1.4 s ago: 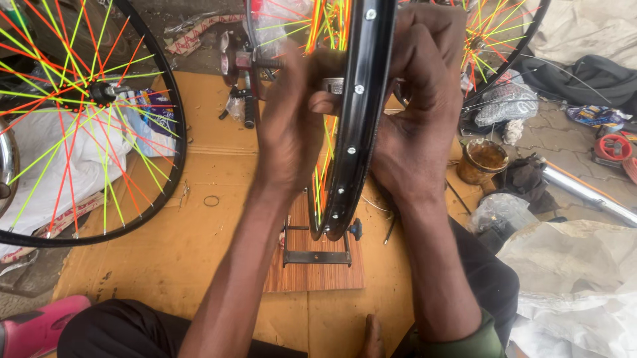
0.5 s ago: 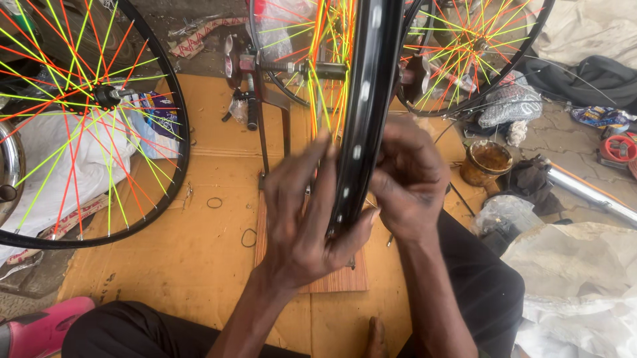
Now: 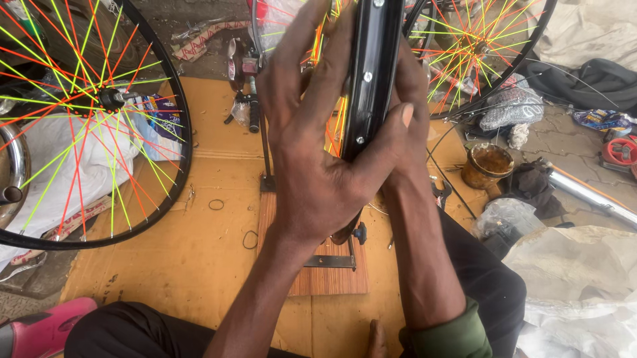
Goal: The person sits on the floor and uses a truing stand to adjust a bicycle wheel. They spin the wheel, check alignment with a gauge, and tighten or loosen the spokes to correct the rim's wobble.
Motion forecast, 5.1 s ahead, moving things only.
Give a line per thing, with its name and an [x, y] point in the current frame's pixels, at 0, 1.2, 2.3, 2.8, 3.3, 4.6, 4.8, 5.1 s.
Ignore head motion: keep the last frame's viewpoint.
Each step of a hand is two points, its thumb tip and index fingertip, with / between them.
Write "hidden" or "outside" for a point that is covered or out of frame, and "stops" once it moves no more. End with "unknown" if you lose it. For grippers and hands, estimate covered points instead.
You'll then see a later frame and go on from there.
black bicycle wheel with neon spokes: [356, 104] [357, 106] [355, 115] [353, 114] [355, 115] [359, 103] [358, 109] [354, 118]
round silver spoke wrench: hidden [416, 105] [342, 86] [340, 86] [342, 89] [345, 64] [344, 67] [351, 56]
left hand: [400, 115]/[345, 29] [344, 219]/[294, 152] [305, 78]/[356, 72] [301, 68]/[360, 81] [297, 70]/[353, 69] [407, 140]/[305, 55] [408, 156]/[306, 63] [320, 64]/[375, 54]
right hand: [377, 77]/[369, 43] [387, 125]/[411, 106] [342, 104]/[363, 77] [320, 99]/[376, 69] [326, 91]/[375, 72] [368, 49]/[365, 13] [331, 90]/[361, 48] [354, 78]/[368, 44]

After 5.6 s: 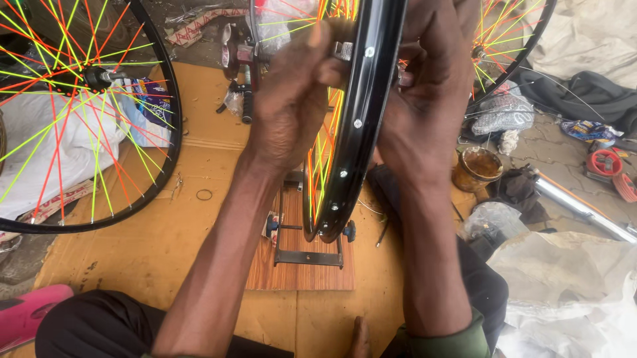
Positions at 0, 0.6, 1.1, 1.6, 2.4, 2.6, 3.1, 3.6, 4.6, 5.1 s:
black bicycle wheel with neon spokes: [354, 104] [361, 104] [358, 121] [334, 129] [335, 132] [333, 131] [331, 129] [329, 127] [331, 117] [357, 100]
round silver spoke wrench: [344, 51] [369, 68] [384, 79] [357, 263] [356, 261] [357, 260] [357, 259] [357, 258] [368, 199] [335, 67]
left hand: [310, 30]/[358, 38] [370, 38]/[365, 26] [385, 64]/[369, 63] [278, 195]/[300, 181] [318, 232]/[307, 207] [332, 239]/[318, 224] [329, 239]/[317, 232] [327, 236]/[322, 227] [326, 236]/[325, 219] [364, 96]/[329, 29]
right hand: [322, 55]/[370, 36] [343, 72]/[380, 28] [371, 101]/[382, 95] [339, 272]/[353, 268] [338, 267]/[352, 264] [338, 267]/[351, 264] [337, 267]/[351, 262] [339, 267]/[350, 263] [361, 215]/[375, 190] [363, 95]/[352, 72]

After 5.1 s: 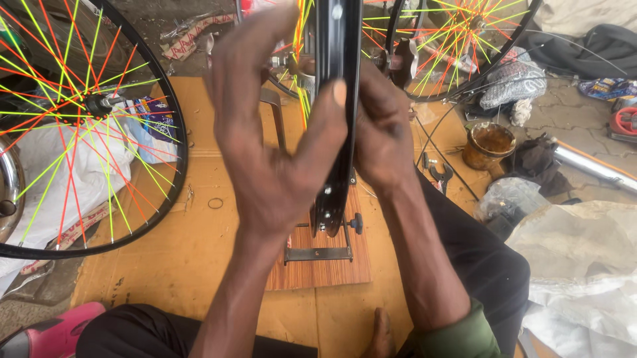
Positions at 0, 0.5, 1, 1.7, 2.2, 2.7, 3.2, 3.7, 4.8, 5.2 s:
round silver spoke wrench: [308, 68] [308, 49] [311, 70] [311, 49] hidden hidden hidden [313, 40] hidden hidden
left hand: [332, 97]/[284, 36] [285, 58]/[315, 50] [240, 43]/[337, 64] [284, 28]/[343, 60] [249, 91]/[292, 67] [329, 151]/[317, 123] [328, 79]/[299, 31] [335, 64]/[318, 30] [311, 149]/[294, 106] [331, 75]/[300, 21]
right hand: [340, 93]/[327, 70] [305, 50]/[334, 60] [313, 74]/[323, 2] [314, 85]/[336, 59] [308, 72]/[334, 30] [307, 27]/[319, 11] [346, 52]/[338, 37] [360, 41]/[346, 24] [322, 22]/[331, 1] [343, 78]/[347, 44]

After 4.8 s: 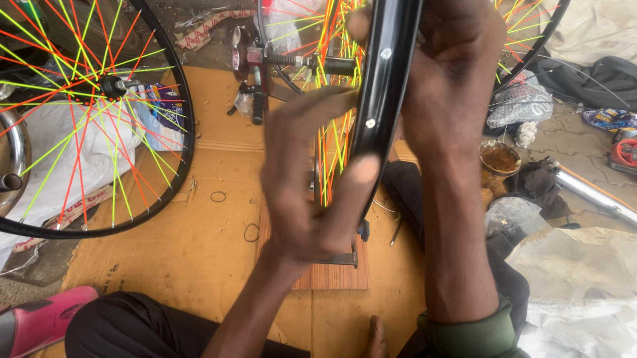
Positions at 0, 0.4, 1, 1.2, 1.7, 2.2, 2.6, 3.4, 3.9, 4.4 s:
round silver spoke wrench: hidden hidden [358, 50] [363, 44] hidden hidden hidden [363, 23] [421, 30] hidden
left hand: [351, 149]/[337, 105] [381, 77]/[360, 20] [320, 62]/[370, 41] [338, 40]/[385, 37] [310, 63]/[339, 54] [372, 116]/[347, 77] [383, 53]/[371, 22] [339, 31]/[390, 21] [318, 123]/[299, 60] [394, 151]/[346, 64]
right hand: [369, 25]/[382, 4] [385, 82]/[392, 48] [367, 64]/[387, 51] [395, 54]/[402, 27] [358, 47]/[390, 2] [425, 25]/[434, 6] [362, 69]/[362, 37] [387, 41]/[394, 37] [388, 46]/[410, 47] [381, 89]/[373, 71]

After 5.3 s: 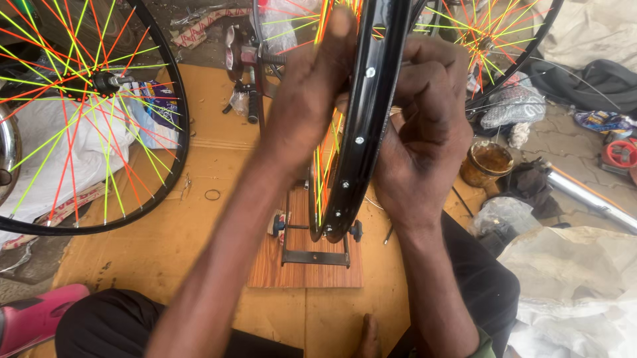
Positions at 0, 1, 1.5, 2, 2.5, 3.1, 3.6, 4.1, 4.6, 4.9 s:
black bicycle wheel with neon spokes: [354, 104] [335, 128] [332, 130] [336, 132] [337, 130] [344, 130] [338, 129] [329, 124] [328, 120] [336, 110]
round silver spoke wrench: hidden [368, 251] [368, 249] [368, 248] [368, 248] [369, 249] [369, 247] [369, 247] [382, 215] [379, 198]
left hand: [329, 25]/[358, 103] [283, 185]/[311, 191] [284, 190]/[301, 184] [293, 201]/[306, 183] [332, 230]/[318, 218] [331, 221]/[318, 203] [334, 226]/[328, 209] [328, 236]/[325, 222] [328, 234]/[327, 220] [330, 230]/[327, 216]
right hand: [348, 86]/[366, 89] [348, 268]/[357, 257] [347, 262]/[357, 252] [347, 262]/[355, 250] [346, 262]/[356, 250] [347, 262]/[356, 248] [347, 261]/[357, 248] [348, 262]/[355, 248] [372, 229]/[392, 209] [366, 216]/[387, 186]

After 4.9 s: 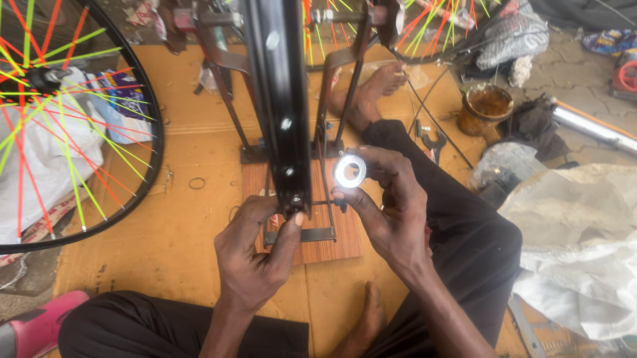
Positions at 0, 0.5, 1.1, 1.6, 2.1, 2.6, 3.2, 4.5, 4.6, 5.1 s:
black bicycle wheel with neon spokes: [282, 75] [282, 65] [275, 62] [276, 74] [269, 70] [266, 67] [266, 60] [281, 66] [283, 66] [274, 70]
round silver spoke wrench: [349, 171] [254, 44] hidden hidden hidden hidden outside hidden hidden [245, 30]
left hand: [297, 214]/[291, 201] [276, 80]/[201, 9] outside outside/[294, 11] [323, 174]/[253, 111] [324, 100]/outside [312, 90]/outside [320, 125]/[224, 15] [322, 123]/[216, 11] [184, 44]/[276, 4]
right hand: [338, 192]/[356, 156] [298, 70]/[279, 38] outside [252, 27]/[278, 25] outside [304, 39]/outside [237, 19]/outside [304, 29]/[280, 35] [300, 19]/[275, 19] [264, 42]/[277, 22]

